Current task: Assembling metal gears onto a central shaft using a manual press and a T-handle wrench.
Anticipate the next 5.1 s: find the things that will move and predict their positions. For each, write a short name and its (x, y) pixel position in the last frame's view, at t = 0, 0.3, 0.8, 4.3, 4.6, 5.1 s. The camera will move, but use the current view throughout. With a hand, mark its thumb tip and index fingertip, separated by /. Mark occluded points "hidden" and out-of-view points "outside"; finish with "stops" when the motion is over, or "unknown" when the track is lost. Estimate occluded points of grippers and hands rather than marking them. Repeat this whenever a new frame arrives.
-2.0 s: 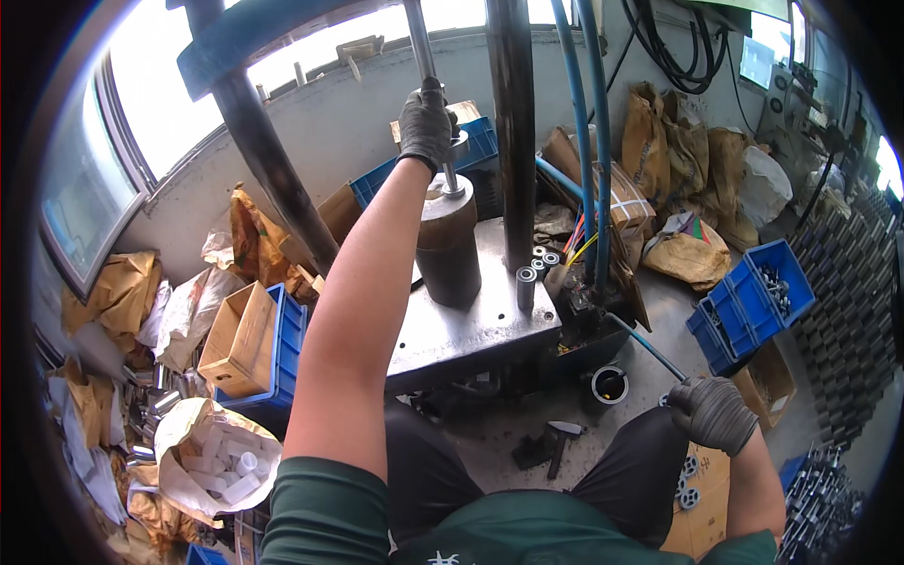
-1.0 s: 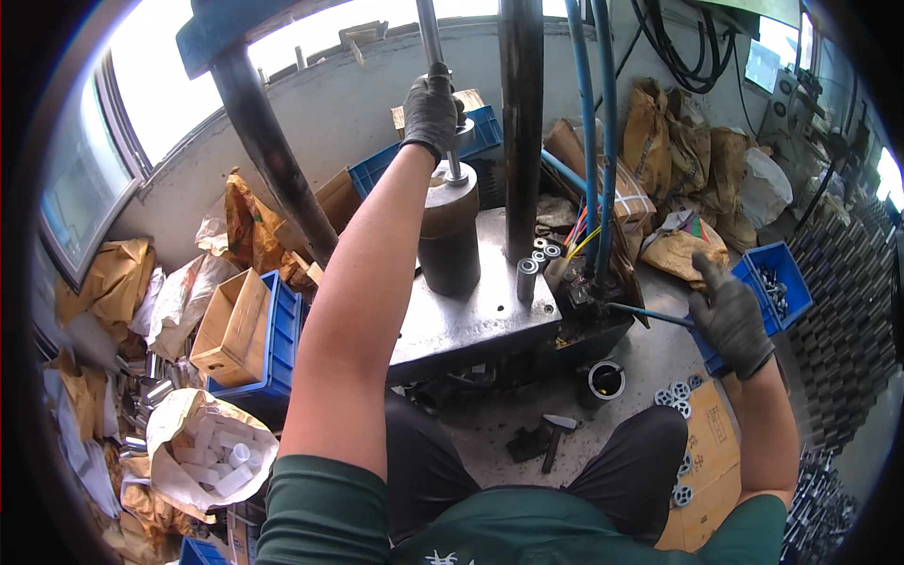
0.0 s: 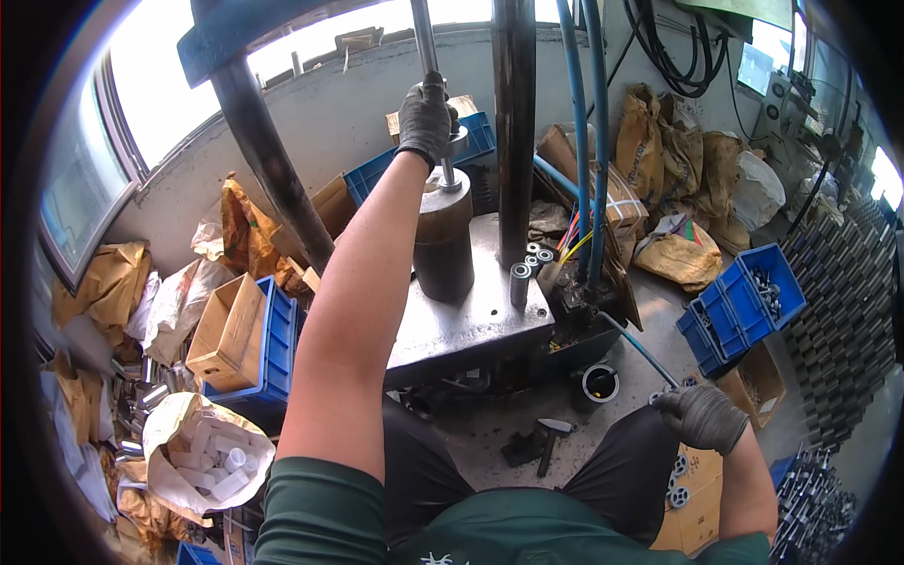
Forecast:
steel sleeve tube: (424, 35) (425, 37) (425, 40) (425, 304) stops
left hand: (434, 70)/(446, 95) (434, 72)/(448, 96) (429, 72)/(445, 98) (510, 397)/(512, 389) (339, 441)/(340, 438) outside
right hand: (670, 416)/(662, 403) (671, 419)/(662, 406) (676, 379)/(670, 367) (706, 548)/(705, 547) (687, 401)/(686, 401) (637, 366)/(631, 362)

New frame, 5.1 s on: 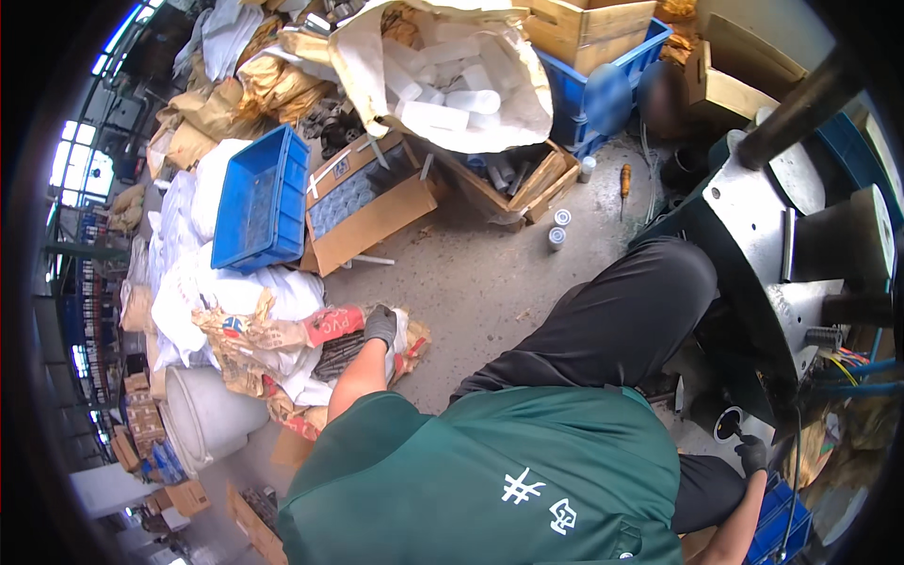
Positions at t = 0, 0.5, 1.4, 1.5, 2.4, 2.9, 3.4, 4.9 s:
stepped steel shaft: hidden hidden hidden hidden (512, 305) (529, 266) (563, 184) hidden
stepped steel shaft: hidden hidden hidden hidden (499, 274) (481, 281) (481, 281) hidden
left hand: (392, 310)/(387, 312) (364, 354)/(364, 350) (370, 336)/(369, 336) (362, 337)/(357, 332) (490, 292)/(493, 277) (495, 301)/(494, 295) (568, 187)/(564, 177) (724, 380)/(715, 382)
right hand: (736, 448)/(737, 439) (740, 458)/(738, 453) (739, 473)/(738, 475) (732, 461)/(731, 462) (729, 456)/(729, 448) (773, 412)/(779, 403) (818, 341)/(834, 333) (737, 494)/(734, 495)

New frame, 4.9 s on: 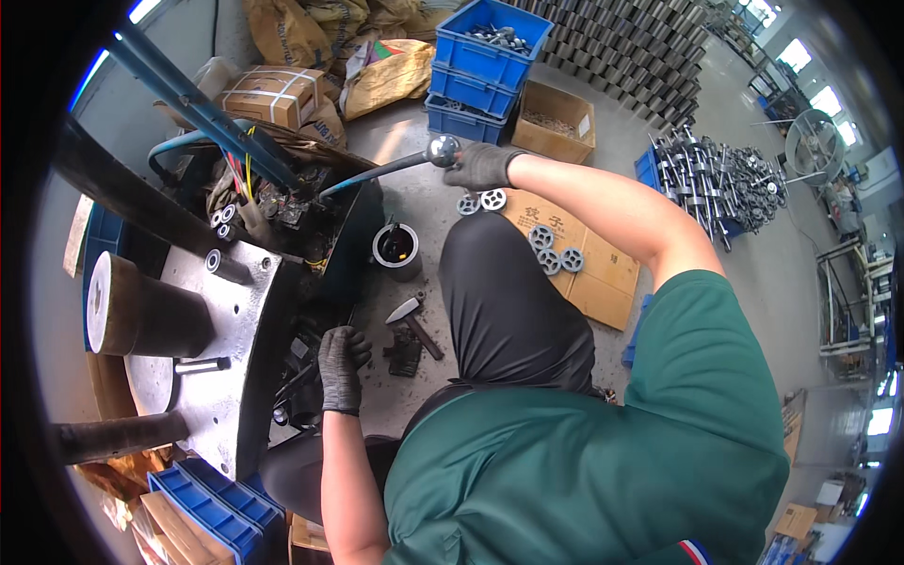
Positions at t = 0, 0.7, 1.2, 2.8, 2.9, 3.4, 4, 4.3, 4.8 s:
stepped steel shaft: hidden (584, 249) (586, 243) (493, 194) (472, 197) (314, 284) (242, 379) (295, 372) (306, 315)
spoked metal gear: (571, 260) (571, 260) (571, 260) hidden hidden (389, 331) (260, 431) (280, 440) (370, 366)
spoked metal gear: (541, 237) (541, 237) (541, 237) hidden hidden (409, 320) (236, 464) stops
spoked metal gear: (547, 261) (547, 261) (547, 261) hidden hidden (404, 339) (215, 442) stops
spoked metal gear: hidden (514, 251) (514, 251) hidden hidden (403, 351) (324, 405) (281, 435) (212, 481)
small ball bearing: hidden hidden hidden (482, 198) (461, 200) (309, 274) (242, 359) (303, 351) (294, 299)
left hand: (340, 334)/(350, 335) (345, 354)/(349, 356) (349, 364)/(351, 366) (373, 357)/(367, 355) (380, 350)/(371, 345) (410, 365)/(382, 331) (233, 458)/(205, 443) (227, 457)/(208, 443) (352, 363)/(333, 342)
right hand: (442, 187)/(446, 184) (602, 227)/(600, 234) (575, 238)/(577, 236) (521, 181)/(518, 177) (500, 187)/(496, 182) (374, 318)/(371, 301) (250, 423)/(241, 402) (279, 422)/(271, 412) (341, 349)/(348, 328)

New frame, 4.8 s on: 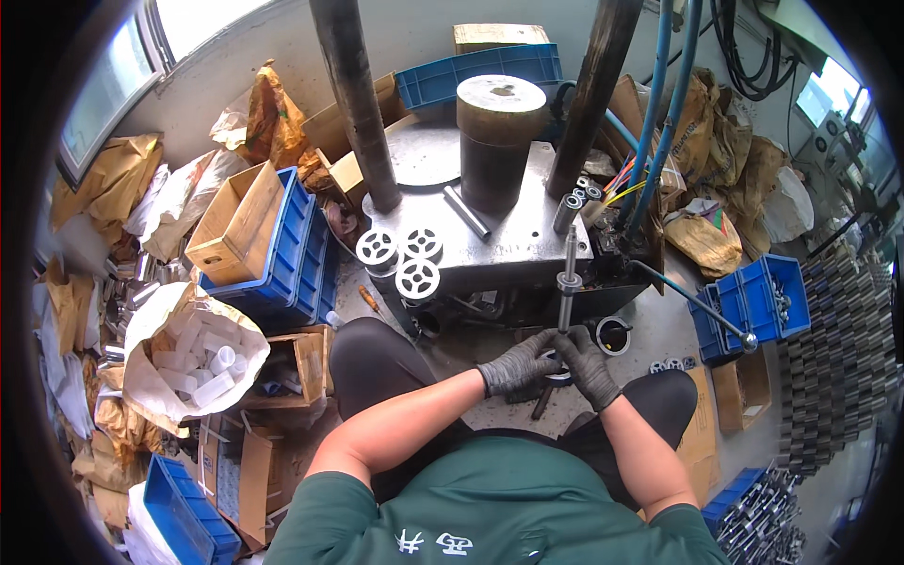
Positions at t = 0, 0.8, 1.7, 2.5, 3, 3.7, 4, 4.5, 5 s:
blue press lever with ball knob: (695, 299) (695, 299) (695, 299) (677, 283) (668, 285) (670, 291) (663, 311) stops
stepped steel shaft: (566, 299) (515, 295) (499, 284) (499, 239) (472, 28) (495, 24) (496, 29) stops
steel sleeve tube: (466, 212) (461, 211) (454, 207) (463, 157) outside outside outside outside outside
spoked metal gear: (559, 370) (551, 352) (539, 356) (515, 287) (481, 80) (495, 92) stops
small ball bearing: (569, 282) (497, 261) (492, 270) (496, 222) (469, 3) outside (497, 7) stops
left hand: (552, 354)/(557, 331) (539, 316)/(547, 323) (536, 331)/(535, 332) (518, 279)/(521, 266) (491, 62)/(487, 60) (508, 68)/(501, 65) (511, 58)/(505, 59) (516, 64)/(502, 68) (510, 51)/(507, 60)
right hand: (555, 340)/(562, 337) (593, 321)/(575, 326) (585, 356)/(593, 336) (699, 321)/(704, 307) (695, 340)/(682, 303) (695, 339)/(693, 316) (678, 377)/(676, 363) (682, 382)/(680, 375) (686, 379)/(681, 371)

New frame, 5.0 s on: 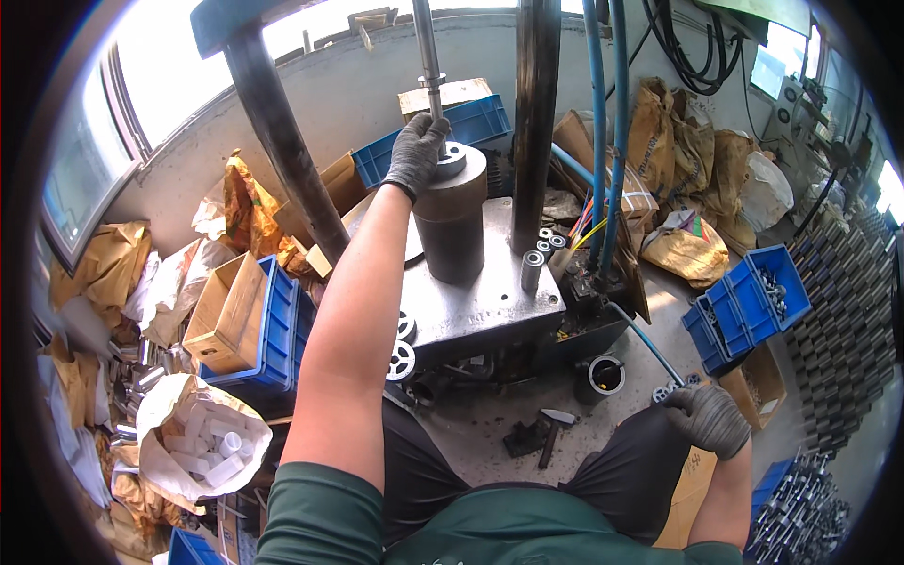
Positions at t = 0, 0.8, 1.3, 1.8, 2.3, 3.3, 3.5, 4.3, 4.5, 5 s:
blue press lever with ball knob: (648, 346) (648, 345) (650, 346) (668, 273) (650, 352) (649, 330) (657, 321) (662, 255) stops
stepped steel shaft: (434, 99) (433, 104) (434, 111) (437, 113) (440, 110) (438, 127) (436, 128) stops
steel sleeve tube: (425, 35) (425, 42) (427, 53) (429, 60) (435, 77) (432, 82) (429, 75) (422, 60) (426, 60) (434, 57)
small ball bearing: (431, 79) (430, 81) (431, 92) (434, 94) (436, 89) (436, 108) (435, 109) stops
left hand: (446, 119)/(447, 127) (446, 121)/(443, 130) (434, 115)/(444, 127) (436, 120)/(447, 130) (438, 116)/(450, 126) (437, 130)/(446, 121) (436, 125)/(445, 125) (414, 111)/(431, 118) (420, 112)/(433, 109) (525, 269)/(531, 251)
right hand: (675, 413)/(670, 405) (676, 409)/(678, 406) (678, 410)/(674, 404) (710, 193)/(705, 185) (669, 432)/(671, 426) (691, 379)/(683, 360) (699, 334)/(696, 316) (668, 157)/(681, 157) (675, 165)/(679, 170) (679, 177)/(677, 159)

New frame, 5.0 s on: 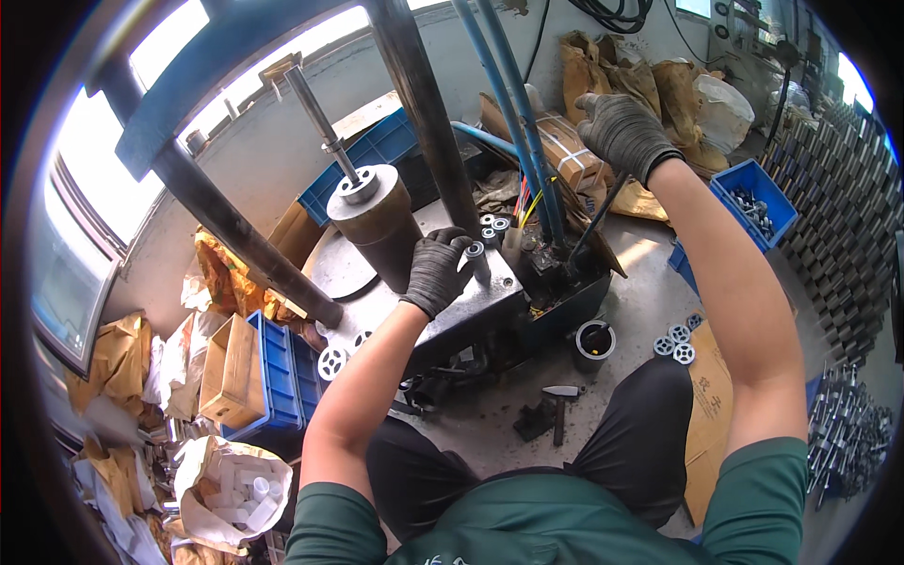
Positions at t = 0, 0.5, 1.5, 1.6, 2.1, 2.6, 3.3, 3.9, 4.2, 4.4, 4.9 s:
blue press lever with ball knob: (599, 215) (606, 258) (635, 288) (635, 288) (635, 288) (635, 288) (589, 212) (600, 224) (607, 267) (606, 269) (601, 280)
stepped steel shaft: (343, 161) (343, 161) (326, 163) (345, 153) (324, 161) (333, 167) (346, 155) (359, 141) stops
steel sleeve tube: (311, 106) (311, 106) (290, 104) (309, 95) (237, 111) (225, 133) (254, 101) (312, 45) (305, 51) stops
spoked metal gear: (357, 185) (357, 185) (347, 193) (366, 186) (339, 166) (342, 165) (351, 156) (366, 141) stops
small ball bearing: (475, 250) (475, 254) (498, 343) (505, 337) hidden hidden hidden hidden hidden hidden hidden
left hand: (470, 263)/(470, 244) (475, 267)/(473, 254) (305, 132)/(314, 137) (327, 122)/(340, 129) (284, 132)/(309, 142) (271, 141)/(301, 143) (286, 119)/(314, 128) (323, 80)/(346, 103) (329, 80)/(352, 101) stops
right hand: (586, 125)/(584, 107) (626, 208)/(620, 183) (499, 359)/(498, 344) (504, 353)/(504, 338) (386, 196)/(383, 193) (519, 290)/(518, 277) (548, 126)/(562, 92) (600, 150)/(603, 142) (646, 258)/(651, 253) (646, 264)/(649, 257) (650, 308)/(637, 293)

